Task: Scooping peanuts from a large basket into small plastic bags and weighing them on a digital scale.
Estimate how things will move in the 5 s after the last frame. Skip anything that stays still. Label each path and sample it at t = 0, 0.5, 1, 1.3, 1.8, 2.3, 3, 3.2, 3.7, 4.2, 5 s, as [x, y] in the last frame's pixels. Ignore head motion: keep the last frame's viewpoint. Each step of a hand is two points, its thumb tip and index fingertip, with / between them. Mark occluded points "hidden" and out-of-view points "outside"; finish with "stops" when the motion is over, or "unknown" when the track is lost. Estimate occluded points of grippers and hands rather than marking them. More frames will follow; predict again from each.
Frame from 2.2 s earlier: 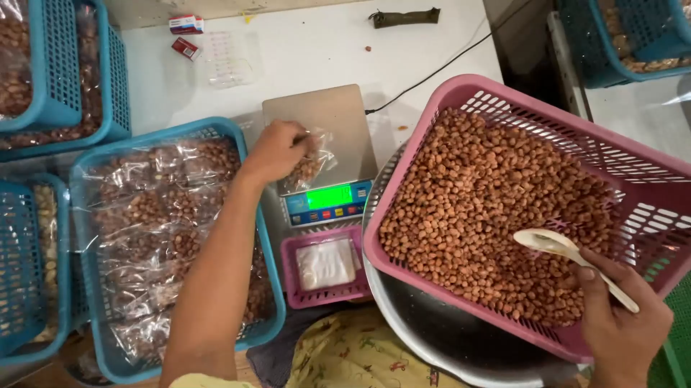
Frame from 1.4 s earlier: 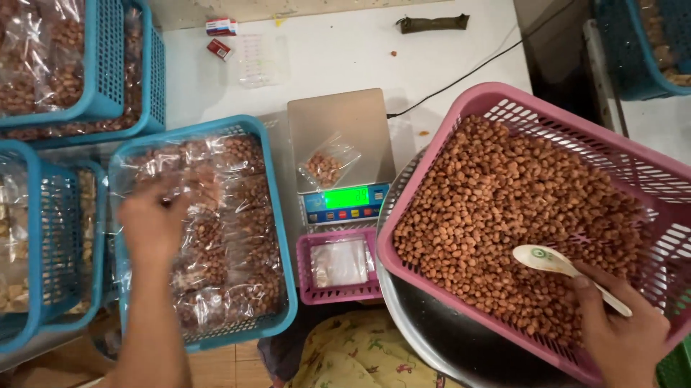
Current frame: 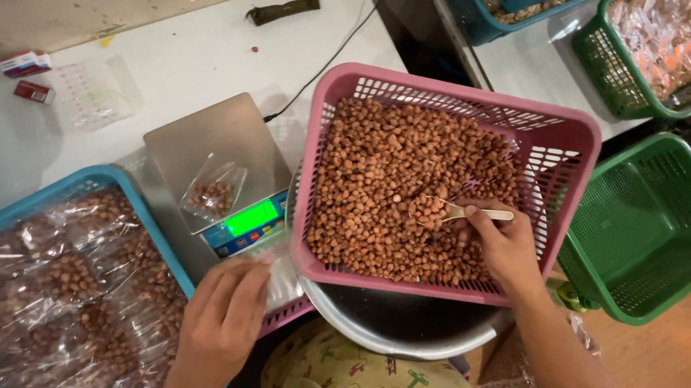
white plastic spoon: [458, 212] [492, 217] [476, 210] [531, 196] [514, 197] [476, 218] [454, 229] [454, 228] [450, 227] [484, 210] [489, 212]
small clear peanut bag: [214, 192] [214, 192] [214, 192] [214, 192] [214, 192] [211, 188] [337, 203] [360, 213] [377, 228] [391, 233] [436, 178]
small clear peanut bag: [265, 259] [402, 229] [433, 221] [444, 213] [407, 222] [208, 167] [209, 194] stops
left hand: [271, 286]/[265, 270] [403, 221]/[393, 217] [436, 245]/[441, 210] [452, 240]/[450, 213] [406, 221]/[419, 212] [211, 156]/[211, 160] [334, 230]/[294, 162] [373, 251]/[340, 180] [390, 252]/[381, 194] [399, 255]/[398, 201] [433, 192]/[435, 172]
right hand: [468, 208]/[455, 207] [506, 212]/[498, 205] [492, 218]/[480, 211] [562, 223]/[544, 213] [534, 204]/[532, 196] [487, 223]/[487, 210] [462, 232]/[454, 226] [467, 232]/[458, 226] [462, 225]/[451, 223] [496, 217]/[488, 207] [492, 209]/[487, 199]

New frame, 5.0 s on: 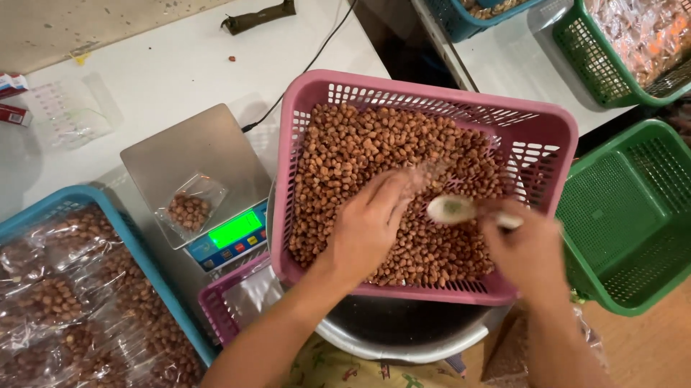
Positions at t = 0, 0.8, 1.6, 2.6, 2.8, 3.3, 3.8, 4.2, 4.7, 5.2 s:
white plastic spoon: [471, 212] [457, 221] [490, 195] [446, 216] [475, 208] [521, 206] [544, 239] [475, 244] [435, 225] [440, 219]
small clear peanut bag: [416, 181] [379, 225] [397, 212] [371, 229] [382, 234] [401, 240] [191, 204] [182, 208] stops
small clear peanut bag: [192, 207] [192, 207] [192, 207] [192, 207] [192, 207] [192, 207] [192, 207] [170, 162] [337, 224] [356, 235]
left hand: [412, 196]/[412, 176] [389, 252]/[387, 195] [401, 236]/[400, 187] [381, 252]/[370, 193] [387, 257]/[382, 195] [415, 257]/[412, 217] [186, 180]/[187, 209] [189, 169]/[177, 148] [347, 255]/[307, 173] [363, 263]/[358, 197]
right hand: [474, 208]/[469, 199] [469, 221]/[458, 215] [500, 199]/[495, 189] [456, 217]/[448, 211] [487, 210]/[478, 202] [538, 235]/[519, 204] [588, 266]/[569, 239] [486, 246]/[485, 234] [447, 225]/[438, 221] [450, 216]/[441, 211]

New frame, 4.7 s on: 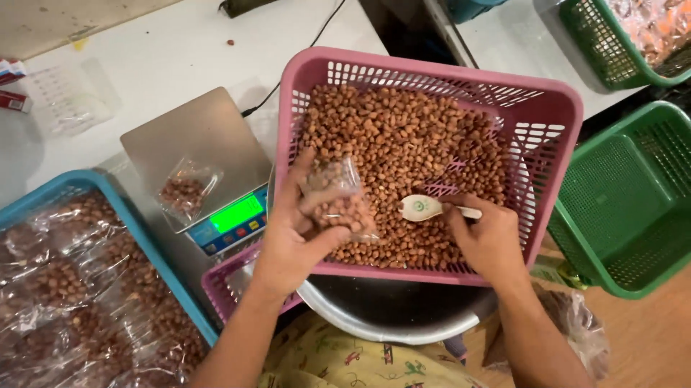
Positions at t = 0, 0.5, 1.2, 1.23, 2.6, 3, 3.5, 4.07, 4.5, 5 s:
white plastic spoon: [438, 208] [444, 201] [457, 197] [456, 197] [485, 186] [499, 190] [483, 200] [432, 206] [417, 215] [480, 186]
small clear peanut bag: [187, 190] [187, 190] [187, 190] [187, 190] [187, 190] [187, 190] [187, 190] [277, 197] [329, 215] [385, 221]
small clear peanut bag: [340, 205] [359, 217] [382, 218] [381, 218] [387, 218] [396, 224] [189, 172] [186, 183] stops
left hand: [351, 235]/[310, 153] [366, 245]/[362, 178] [389, 242]/[388, 182] [389, 241]/[388, 182] [393, 240]/[387, 180] [407, 234]/[409, 193] [200, 156]/[191, 176] [282, 212]/[216, 148] [342, 236]/[312, 170] [391, 244]/[378, 177]
right hand: [451, 208]/[442, 205] [454, 198]/[445, 194] [463, 200]/[459, 194] [464, 199]/[459, 194] [499, 186]/[490, 177] [518, 200]/[510, 193] [495, 200]/[495, 191] [441, 210]/[439, 200] [426, 216]/[422, 207] [503, 197]/[491, 189]

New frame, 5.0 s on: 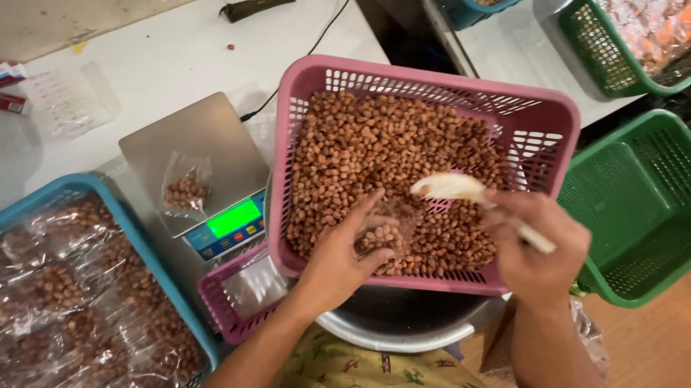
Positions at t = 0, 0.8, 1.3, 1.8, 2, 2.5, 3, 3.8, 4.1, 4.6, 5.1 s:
white plastic spoon: [480, 196] [471, 203] [413, 215] [407, 215] [403, 215] [418, 210] [453, 197] [456, 182] [469, 194] [500, 169] [443, 212]
small clear peanut bag: [384, 231] [180, 173] [177, 195] [177, 195] [177, 195] [177, 195] [177, 195] outside [40, 280] hidden hidden
small clear peanut bag: [186, 188] [186, 188] [171, 165] [301, 219] [312, 221] [344, 230] [377, 227] [195, 191] stops
left hand: [390, 253]/[378, 185] [182, 149]/[187, 168] [176, 185]/[131, 157] [309, 241]/[266, 174] [323, 242]/[283, 174] [350, 254]/[335, 192] [384, 250]/[373, 190] outside [88, 267]/[34, 265] [257, 295]/[254, 293] [261, 299]/[229, 319]
right hand: [503, 208]/[492, 200] [481, 210]/[482, 198] [422, 223]/[418, 209] [417, 228]/[409, 217] [409, 220]/[401, 216] [427, 210]/[419, 210] [473, 215]/[460, 212] [468, 183]/[471, 178] [487, 202]/[480, 191] [512, 186]/[513, 198] [441, 206]/[433, 207]

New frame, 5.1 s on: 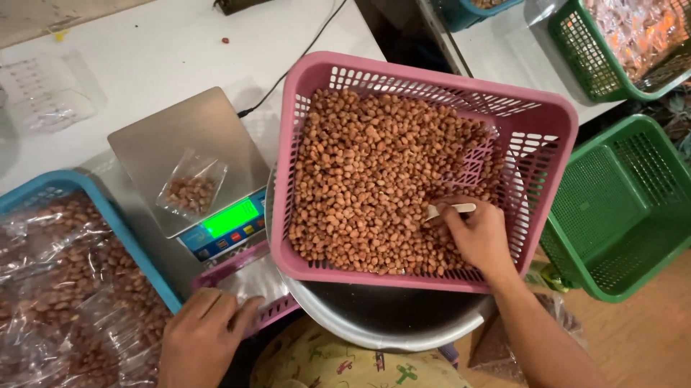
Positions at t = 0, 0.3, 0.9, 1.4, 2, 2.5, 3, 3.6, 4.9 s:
white plastic spoon: [445, 211] [445, 208] [498, 209] [476, 194] [500, 187] [459, 205] [434, 212] [493, 189] [419, 216]
small clear peanut bag: [191, 189] [191, 189] [191, 189] [191, 189] [191, 189] [189, 188] [186, 166] [391, 228] [194, 196]
small clear peanut bag: [255, 285] [295, 250] [405, 212] [428, 208] [325, 229] [170, 162] [176, 197] [176, 197] [129, 161]
left hand: [264, 301]/[230, 322] [283, 279]/[284, 264] [394, 213]/[387, 205] [437, 230]/[428, 208] [319, 222]/[334, 226] [174, 160]/[179, 145] [201, 186]/[120, 148] [391, 253]/[395, 190] [166, 168]/[135, 136]
right hand: [443, 205]/[434, 207] [454, 203]/[442, 206] [509, 201]/[498, 193] [481, 204]/[467, 201] [516, 192]/[514, 183] [470, 209]/[468, 199] [445, 211]/[438, 208] [509, 191]/[503, 184] [430, 219]/[427, 212]

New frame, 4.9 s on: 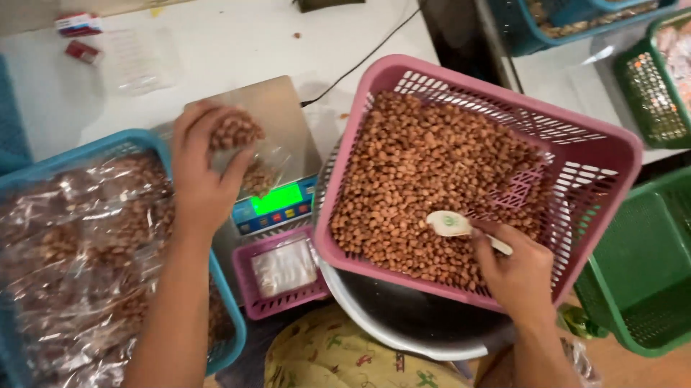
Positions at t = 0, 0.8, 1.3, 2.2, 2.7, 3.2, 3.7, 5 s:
white plastic spoon: [468, 228] [474, 247] [473, 245] [482, 233] [496, 223] [524, 222] [511, 216] [493, 233]
small clear peanut bag: [259, 175] [259, 175] [259, 175] [259, 175] [259, 175] [259, 175] [163, 124] hidden
small clear peanut bag: [234, 129] [400, 224] [404, 230] [415, 234] [427, 233] [265, 154] [245, 159] [245, 159]
left hand: [249, 143]/[229, 110] [403, 254]/[396, 193] [404, 250]/[411, 217] [417, 252]/[421, 205] [428, 251]/[434, 202] [280, 146]/[268, 170] [183, 104]/[176, 105] [273, 277]/[275, 283]
right hand: [479, 233]/[475, 226] [482, 255]/[481, 247] [481, 254]/[478, 244] [490, 233]/[482, 228] [511, 237]/[500, 230] [535, 227]/[536, 218] [508, 214]/[518, 207] [499, 235]/[492, 230]

